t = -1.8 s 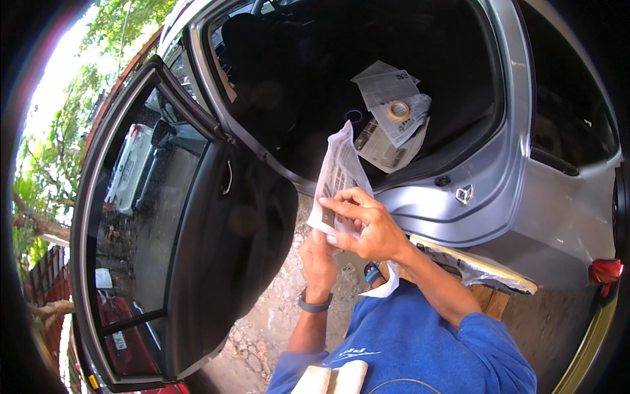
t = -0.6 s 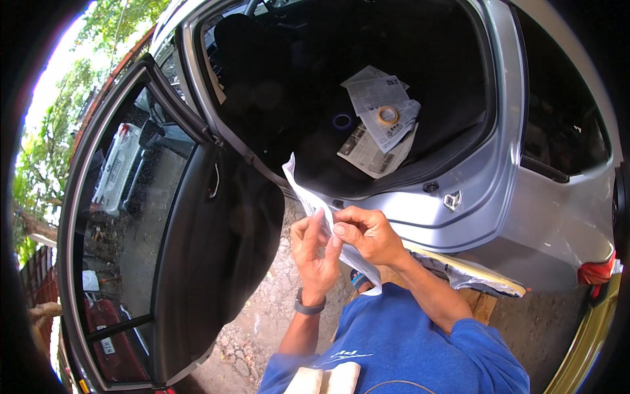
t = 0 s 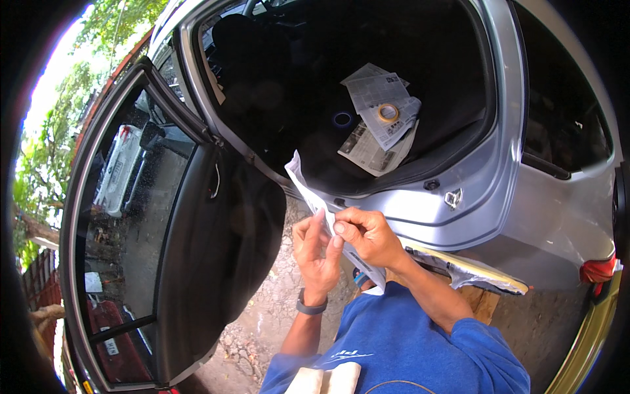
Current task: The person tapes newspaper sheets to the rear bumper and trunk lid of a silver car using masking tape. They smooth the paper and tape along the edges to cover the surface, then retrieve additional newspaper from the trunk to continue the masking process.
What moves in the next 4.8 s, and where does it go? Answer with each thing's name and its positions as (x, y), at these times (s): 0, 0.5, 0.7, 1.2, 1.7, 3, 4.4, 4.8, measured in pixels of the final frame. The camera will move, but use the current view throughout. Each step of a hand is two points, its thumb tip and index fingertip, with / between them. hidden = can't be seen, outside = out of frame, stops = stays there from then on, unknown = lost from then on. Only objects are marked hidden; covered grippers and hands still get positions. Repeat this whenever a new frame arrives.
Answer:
newspaper sheet (Opinion/Business page): (323, 209) (324, 204) (327, 201) (329, 202) (300, 206) (210, 250) (231, 253) (298, 208)
newspaper sheet (Marketing Board page): hidden hidden hidden hidden (381, 192) (372, 216) (343, 248) (459, 205)
left hand: (340, 237)/(322, 211) (343, 237)/(326, 212) (344, 237)/(327, 212) (332, 237)/(326, 220) (206, 227)/(212, 222) (266, 192)/(258, 177) (256, 178)/(242, 159) (255, 205)/(254, 194)
right hand: (339, 226)/(334, 225) (339, 228)/(334, 226) (339, 226)/(335, 224) (337, 228)/(335, 225) (445, 177)/(435, 182) (282, 193)/(287, 191) (417, 278)/(419, 263) (545, 176)/(547, 179)

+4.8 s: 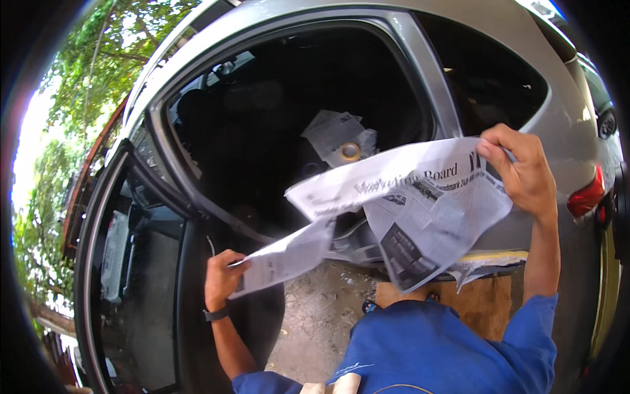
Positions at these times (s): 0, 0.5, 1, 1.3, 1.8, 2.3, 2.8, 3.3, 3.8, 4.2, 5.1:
newspaper sheet (Opinion/Business page): (285, 258) (240, 220) (300, 288) (279, 269) (294, 303) (288, 266) (281, 220) (305, 261) (387, 271) (507, 196) (515, 128)
newspaper sheet (Marketing Board page): (423, 207) (439, 129) (535, 195) (391, 193) (272, 109) (331, 122) (324, 135) (324, 135) (324, 135) hidden hidden
yellow masking tape roll: hidden outside outside outside outside outside outside outside (494, 261) (572, 322) (566, 181)
left hand: (247, 264)/(244, 255) (139, 236)/(141, 242) (225, 304)/(220, 305) (210, 263)/(205, 265) (257, 328)/(253, 331) (300, 316)/(300, 313) (272, 262)/(259, 246) (283, 276)/(287, 259) (367, 244)/(379, 234) (541, 91)/(531, 81) (548, 76)/(544, 55)
right hand: (482, 144)/(487, 146) (508, 31)/(510, 38) unknown

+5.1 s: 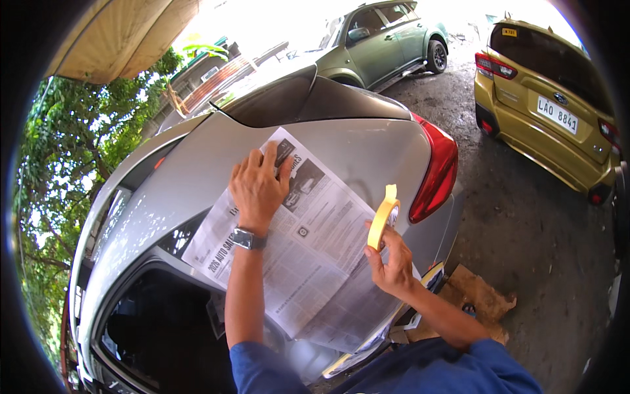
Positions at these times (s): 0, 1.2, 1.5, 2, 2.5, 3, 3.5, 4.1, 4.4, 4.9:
newspaper sheet (Opinion/Business page): (290, 246) (317, 239) (310, 241) (313, 242) (311, 238) (315, 236) (313, 238) stops
yellow masking tape roll: (382, 222) (313, 162) (310, 158) (314, 162) (328, 171) (326, 169) (322, 166) (393, 226) (409, 263) (415, 261)
left hand: (290, 159)/(273, 142) (272, 151)/(269, 144) (276, 142)/(276, 146) (281, 136)/(278, 145) (281, 134)/(278, 137) (284, 135)/(273, 120) (282, 153)/(291, 137) (281, 167)/(284, 134) (296, 162)/(286, 135) (307, 159)/(285, 133)
right hand: (367, 249)/(378, 231) (323, 175)/(315, 172) (320, 164)/(310, 166) (323, 175)/(313, 160) (329, 176)/(317, 160) (326, 171)/(312, 154) (324, 167)/(320, 161) (395, 238)/(387, 204) (418, 277)/(409, 248) (416, 271)/(402, 247)

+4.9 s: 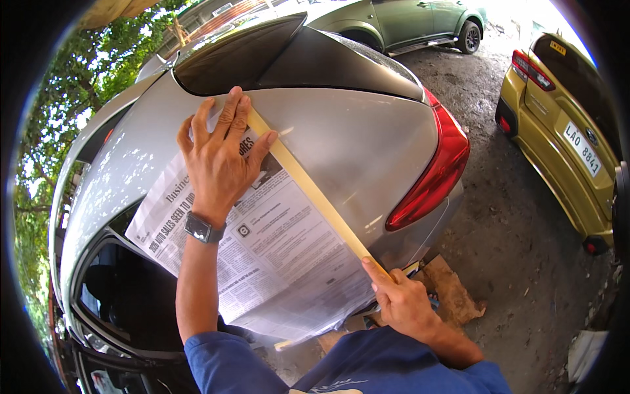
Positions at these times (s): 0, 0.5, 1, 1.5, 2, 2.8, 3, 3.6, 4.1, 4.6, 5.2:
newspaper sheet (Opinion/Business page): (256, 233) (255, 233) (257, 230) (251, 227) (247, 227) (249, 226) (249, 226) (248, 227) (251, 234) (253, 238) (254, 247)
yellow masking tape roll: (380, 276) (378, 272) (371, 276) (370, 271) hidden hidden hidden hidden (398, 299) (396, 294) (391, 297)
left hand: (268, 135)/(245, 99) (276, 138)/(246, 101) (280, 143)/(255, 103) (326, 219)/(299, 150) (341, 256)/(321, 186) (342, 258)/(327, 199) (342, 256)/(333, 206) (341, 261)/(350, 232) (340, 262)/(347, 233) (364, 275)/(348, 231) (370, 283)/(374, 260)
right hand: (378, 287)/(367, 259) (376, 285)/(366, 257) (376, 285)/(367, 258) (377, 279)/(365, 252) (375, 271)/(361, 244) (371, 274)/(357, 246) (370, 271)/(356, 243) (367, 272)/(357, 244) (398, 311)/(398, 315) (394, 299)/(395, 310) (386, 289)/(389, 307)

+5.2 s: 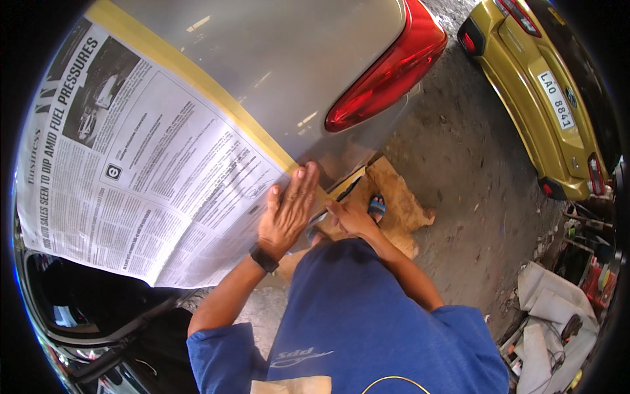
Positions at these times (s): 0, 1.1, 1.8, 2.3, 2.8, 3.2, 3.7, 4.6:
newspaper sheet (Opinion/Business page): (157, 182) (146, 197) (179, 195) (165, 189) (171, 192) (446, 114) (537, 307) (529, 193)
yellow masking tape roll: (337, 212) (332, 218) (340, 218) (357, 213) (424, 236) (445, 175) (458, 186) (509, 118)
left hand: (309, 199)/(311, 170) (298, 213)/(317, 191) (328, 206)/(330, 198) (318, 204)/(318, 205) (356, 236)/(358, 235) (484, 312)/(494, 282) (552, 381)/(556, 357) (502, 175)/(501, 145)
right hand: (330, 202)/(335, 223) (321, 201)/(321, 208) (335, 214)/(326, 210) (325, 226)/(326, 222) (426, 241)/(421, 227) (443, 171)/(430, 151) (459, 184)/(442, 176) (521, 141)/(501, 129)

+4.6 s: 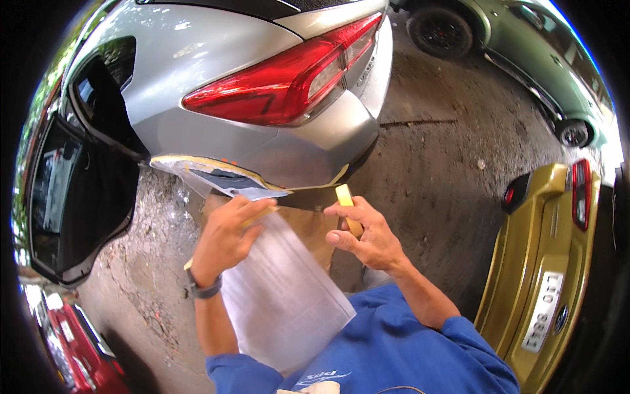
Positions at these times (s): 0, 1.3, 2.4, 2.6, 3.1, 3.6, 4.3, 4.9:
newspaper sheet (Opinion/Business page): (281, 291) (328, 230) (346, 208) (340, 206) (337, 202) (334, 193) (337, 191) (336, 197)
yellow masking tape roll: (348, 210) (380, 195) (400, 163) (395, 175) (395, 175) (396, 173) (395, 170) (397, 183)
left hand: (260, 234)/(272, 202) (360, 227)/(368, 204) (280, 206)/(280, 204) (272, 197)/(272, 195) (269, 189)/(267, 188) (268, 187)/(264, 189) (293, 189)/(278, 182) (293, 188)/(277, 183)
right hand: (327, 239)/(329, 214) (386, 214)/(387, 209) (404, 170)/(403, 168) (399, 181)/(398, 178) (397, 183)/(397, 182) (395, 178)/(395, 178) (393, 176)/(395, 176) (393, 195)/(395, 192)

